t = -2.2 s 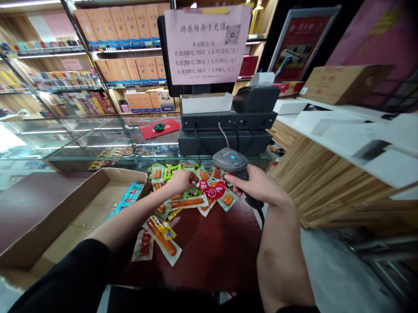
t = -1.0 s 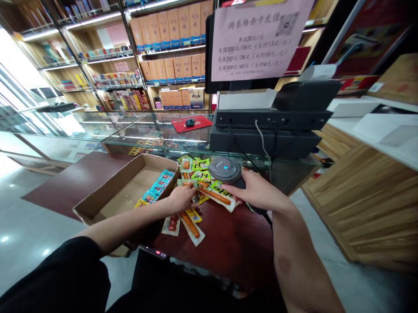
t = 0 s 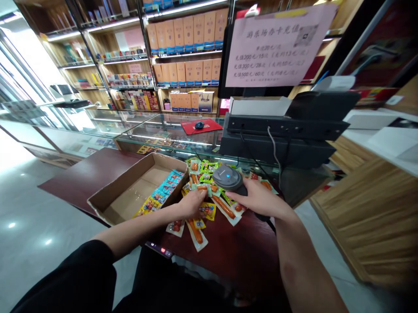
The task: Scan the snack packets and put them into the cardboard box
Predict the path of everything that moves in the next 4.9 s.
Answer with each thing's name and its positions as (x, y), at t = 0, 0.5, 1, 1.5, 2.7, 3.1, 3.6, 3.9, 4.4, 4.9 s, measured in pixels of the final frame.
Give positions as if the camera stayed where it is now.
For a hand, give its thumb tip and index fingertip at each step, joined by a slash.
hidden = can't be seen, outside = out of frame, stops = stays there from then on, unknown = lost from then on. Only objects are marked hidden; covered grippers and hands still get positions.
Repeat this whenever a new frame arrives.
gray barcode scanner: (232, 183) (225, 184) (215, 182) (214, 182) (206, 188) (207, 185) (222, 180) (224, 180) (227, 178) (227, 179)
small yellow snack packet: (207, 211) (195, 178) (183, 170) (187, 173) (140, 208) (147, 210) hidden hidden hidden hidden
left hand: (204, 217)/(208, 202) (200, 178)/(191, 178) (187, 172)/(185, 169) (189, 175)/(188, 171) (142, 213)/(142, 204) (147, 209)/(146, 202) (183, 185)/(185, 180) (195, 189)/(201, 186) (192, 189)/(196, 187) (198, 178)/(195, 172)
right hand: (227, 192)/(226, 188) (220, 193)/(221, 190) (208, 189)/(216, 199) (207, 191)/(216, 200) (197, 198)/(203, 201) (198, 193)/(208, 200) (214, 189)/(223, 197) (218, 190)/(219, 190) (221, 188)/(224, 191) (220, 188)/(224, 189)

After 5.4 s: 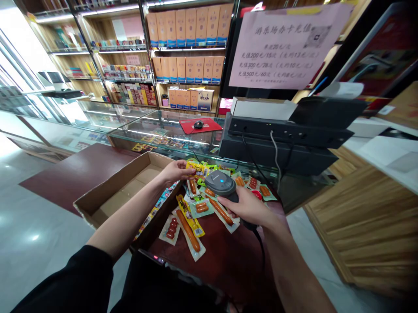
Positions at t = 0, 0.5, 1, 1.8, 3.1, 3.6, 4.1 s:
gray barcode scanner: (224, 188) (224, 187) (222, 189) hidden (262, 197) (258, 186) (245, 177)
small yellow snack packet: (195, 169) (196, 170) (195, 167) (128, 217) hidden hidden hidden
left hand: (197, 170)/(189, 168) (197, 171)/(187, 168) (194, 167)/(186, 164) (128, 218)/(128, 210) (220, 183)/(218, 179) (224, 168)/(223, 168) (204, 191)/(206, 192)

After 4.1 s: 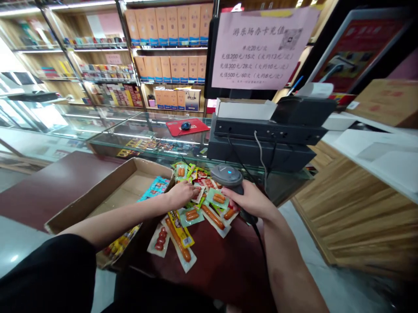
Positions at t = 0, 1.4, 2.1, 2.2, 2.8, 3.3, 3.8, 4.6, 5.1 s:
gray barcode scanner: (231, 180) (214, 191) (210, 193) (210, 193) (209, 195) (196, 201) (198, 200) (245, 182) (240, 183)
small yellow snack packet: hidden (188, 179) (183, 179) (183, 180) (176, 174) (116, 226) (123, 228) hidden hidden
left hand: (193, 196)/(195, 197) (187, 182)/(184, 176) (187, 181)/(180, 175) (186, 181)/(179, 175) (176, 170)/(170, 170) (113, 229)/(113, 219) (115, 223)/(113, 220) (204, 178)/(204, 173) unknown
right hand: (222, 189)/(227, 194) (209, 201)/(212, 198) (206, 205)/(206, 199) (206, 204)/(206, 200) (204, 206)/(206, 203) (191, 214)/(197, 213) (192, 213)/(200, 215) (240, 191)/(239, 187) (234, 194)/(234, 190)

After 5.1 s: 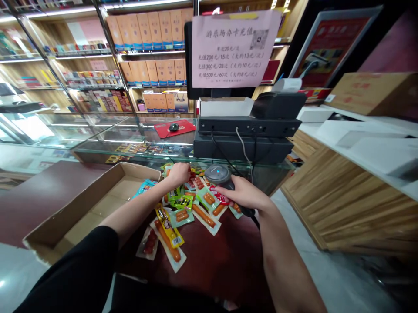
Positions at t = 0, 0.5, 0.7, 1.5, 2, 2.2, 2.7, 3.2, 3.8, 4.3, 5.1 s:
gray barcode scanner: (222, 178) (208, 184) (201, 188) (192, 194) (192, 194) (191, 195) (184, 195) (192, 195) (238, 209) (232, 215) (223, 223)
small yellow snack packet: hidden (176, 180) (167, 184) (167, 187) (167, 187) (166, 184) (111, 217) (115, 225) hidden hidden hidden
right hand: (216, 188)/(218, 185) (203, 195)/(206, 192) (197, 201)/(198, 196) (188, 205)/(190, 200) (187, 206)/(189, 202) (186, 207)/(187, 199) (178, 208)/(182, 204) (184, 207)/(193, 206) (227, 222)/(232, 218) unknown

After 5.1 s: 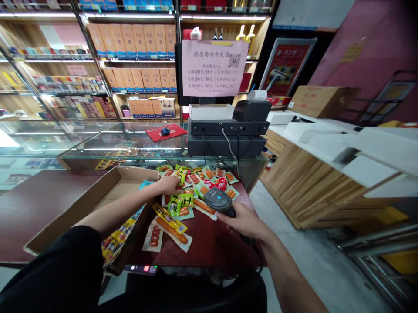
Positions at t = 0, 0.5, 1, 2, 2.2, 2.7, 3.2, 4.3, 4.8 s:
gray barcode scanner: (221, 203) (221, 203) (212, 202) (189, 208) (189, 207) (183, 206) (162, 206) (218, 201) (223, 204)
small yellow snack packet: hidden hidden (182, 175) (163, 196) (164, 197) (144, 199) (102, 236) hidden hidden
left hand: (183, 192)/(178, 187) (180, 180)/(186, 170) (181, 174)/(177, 172) (161, 197)/(157, 195) (161, 198)/(158, 196) (139, 199)/(139, 198) (97, 241)/(100, 231) (181, 192)/(182, 188) (188, 189)/(183, 187)
right hand: (216, 214)/(216, 208) (216, 214)/(216, 210) (207, 212)/(210, 209) (181, 220)/(184, 217) (182, 219)/(184, 214) (177, 218)/(179, 213) (154, 219)/(157, 215) (210, 211)/(214, 214) (215, 214)/(218, 215)

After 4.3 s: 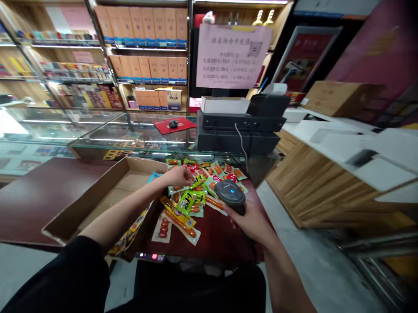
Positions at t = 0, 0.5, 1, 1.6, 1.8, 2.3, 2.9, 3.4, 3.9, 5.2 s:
gray barcode scanner: (232, 197) (236, 200) (226, 199) (211, 196) (207, 199) (206, 199) (203, 198) (190, 194) (190, 195) (232, 201)
green snack packet: (199, 182) (199, 182) (200, 176) (184, 182) (184, 183) (186, 183) (182, 179) (140, 174) (140, 177) (144, 178)
left hand: (192, 186)/(193, 182) (197, 182)/(193, 181) (201, 179)/(197, 174) (186, 184)/(184, 177) (184, 184)/(184, 177) (184, 183)/(182, 177) (178, 177)/(177, 172) (140, 170)/(134, 167) (140, 174)/(134, 172) (201, 199)/(204, 191)
right hand: (223, 206)/(227, 209) (228, 209)/(230, 210) (219, 208)/(221, 209) (205, 205)/(210, 207) (201, 209)/(204, 208) (199, 209)/(202, 206) (196, 208)/(201, 207) (183, 205)/(186, 203) (183, 205)/(187, 204) (224, 209)/(228, 215)

